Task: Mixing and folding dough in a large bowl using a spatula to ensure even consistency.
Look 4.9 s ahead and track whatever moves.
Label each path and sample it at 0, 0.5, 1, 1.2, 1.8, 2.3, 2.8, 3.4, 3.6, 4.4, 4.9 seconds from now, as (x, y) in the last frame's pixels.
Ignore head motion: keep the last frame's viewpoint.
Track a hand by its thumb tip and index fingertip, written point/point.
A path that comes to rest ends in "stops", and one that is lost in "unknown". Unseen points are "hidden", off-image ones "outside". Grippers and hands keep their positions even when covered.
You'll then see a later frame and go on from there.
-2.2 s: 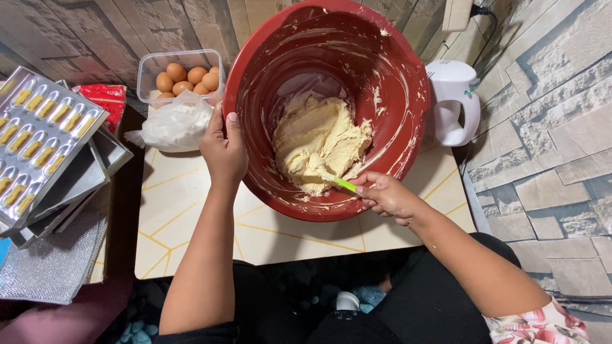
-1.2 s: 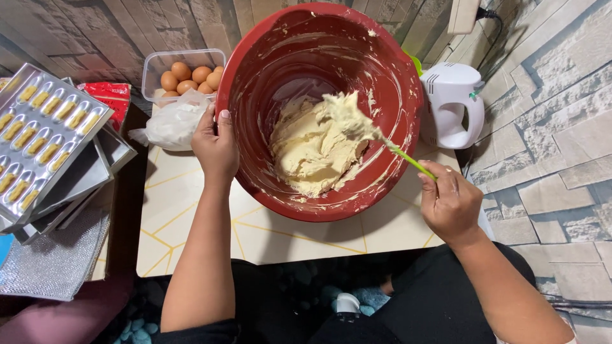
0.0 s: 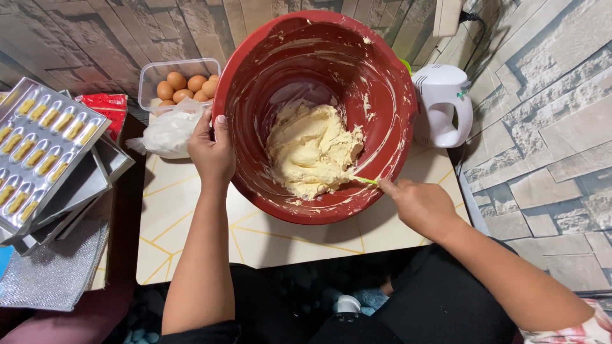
large red mixing bowl: (315, 118) (319, 118) (323, 119) (330, 120) (331, 119) (318, 114) stops
green spatula: (350, 178) (369, 135) (377, 157) (366, 188) (320, 190) (340, 175) (353, 155) (341, 153) (368, 134) (374, 136) (354, 161)
left hand: (219, 115)/(215, 104) (222, 119)/(227, 123) (229, 118)/(233, 130) (235, 119)/(240, 132) (235, 120)/(237, 131) (217, 116)/(221, 108) (215, 116)/(221, 103) (215, 117)/(214, 96) (218, 119)/(215, 97) (216, 116)/(214, 98) (223, 117)/(220, 103)
right hand: (404, 196)/(382, 184) (411, 153)/(406, 149) (404, 180)/(406, 172) (382, 196)/(391, 220) (334, 199)/(333, 208) (358, 190)/(357, 198) (380, 180)/(377, 193) (375, 178)/(362, 174) (399, 162)/(383, 154) (411, 156)/(399, 150) (380, 185)/(374, 178)

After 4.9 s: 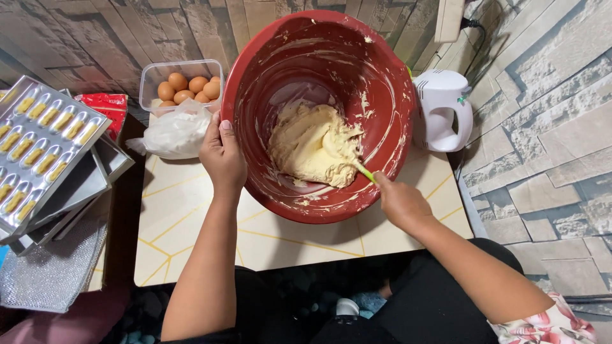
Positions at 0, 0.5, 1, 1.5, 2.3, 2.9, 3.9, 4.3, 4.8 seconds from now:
green spatula: (355, 163) (322, 196) (342, 169) (347, 167) (332, 156) (334, 157) (370, 149) (366, 175) (323, 205)
left hand: (226, 118)/(222, 104) (226, 122)/(235, 121) (221, 120)/(229, 135) (215, 120)/(226, 137) (220, 119)/(227, 133) (220, 120)/(227, 133) (218, 118)/(225, 132) (217, 121)/(225, 134) (225, 121)/(230, 132)
right hand: (380, 188)/(374, 181) (343, 208)/(336, 204) (369, 191)/(368, 186) (396, 190)/(371, 178) (381, 180)/(369, 175) (371, 178)/(364, 171) (420, 174)/(403, 164) (396, 198)/(386, 191) (349, 220)/(341, 216)

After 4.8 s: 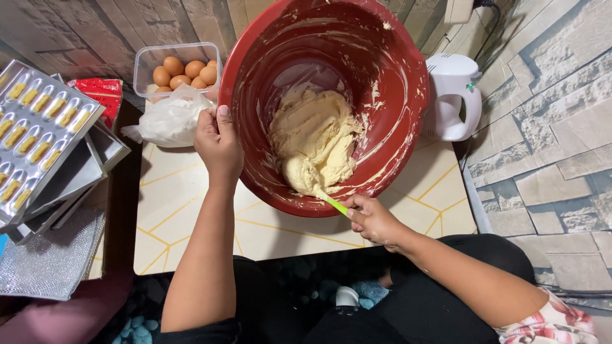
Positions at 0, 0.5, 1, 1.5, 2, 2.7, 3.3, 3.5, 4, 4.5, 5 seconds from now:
green spatula: (323, 196) (345, 161) (382, 129) (379, 131) (388, 112) (341, 140) (338, 161) (353, 146) (367, 96) (342, 110) (330, 141)
left hand: (220, 109)/(226, 120) (215, 108)/(221, 119) (214, 109)/(220, 116) (214, 107)/(219, 101) (214, 107)/(218, 99) (224, 105)/(221, 93) (218, 104)/(218, 96) (216, 106)/(226, 114) (232, 106)/(215, 86) (239, 110)/(224, 84) (231, 107)/(217, 83)
right hand: (350, 211)/(342, 207) (370, 178)/(364, 168) (424, 158)/(414, 154) (422, 156)/(411, 154) (425, 146)/(419, 142) (361, 156)/(354, 153) (387, 182)/(376, 172) (401, 165)/(393, 160) (396, 122)/(390, 112) (370, 136)/(359, 122) (372, 152)/(354, 149)

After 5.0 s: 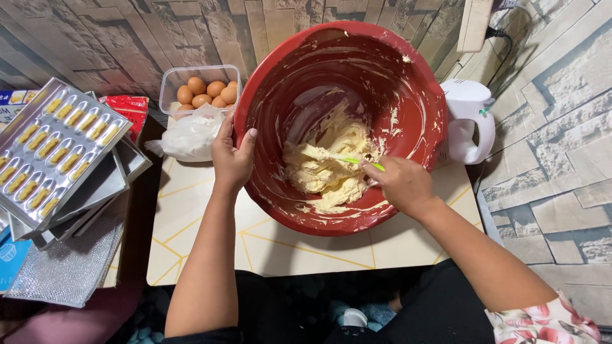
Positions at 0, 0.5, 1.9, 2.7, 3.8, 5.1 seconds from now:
green spatula: (344, 160) (387, 130) (320, 125) (372, 197) (374, 133) (393, 143)
left hand: (252, 125)/(240, 104) (255, 128)/(243, 105) (252, 131)/(241, 107) (248, 132)/(236, 112) (251, 138)/(236, 103) (232, 121)/(241, 109)
right hand: (386, 172)/(367, 168) (414, 153)/(410, 149) (365, 134)/(344, 127) (422, 217)/(409, 211) (406, 145)/(406, 141) (428, 160)/(432, 156)

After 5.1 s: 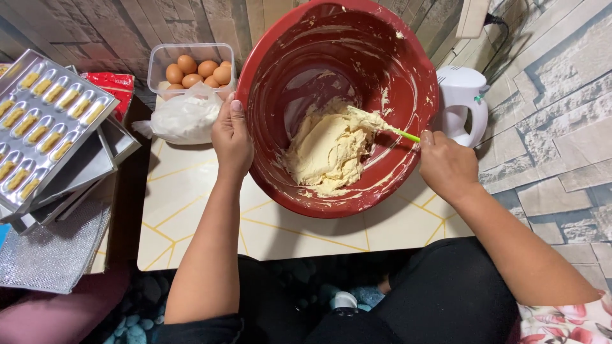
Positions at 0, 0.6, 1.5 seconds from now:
green spatula: (392, 129) (386, 174) (313, 194)
left hand: (234, 99)/(242, 88) (247, 103)/(249, 93) (239, 106)/(246, 101)
right hand: (426, 146)/(430, 143) (405, 180)/(411, 206) (333, 212)/(331, 223)

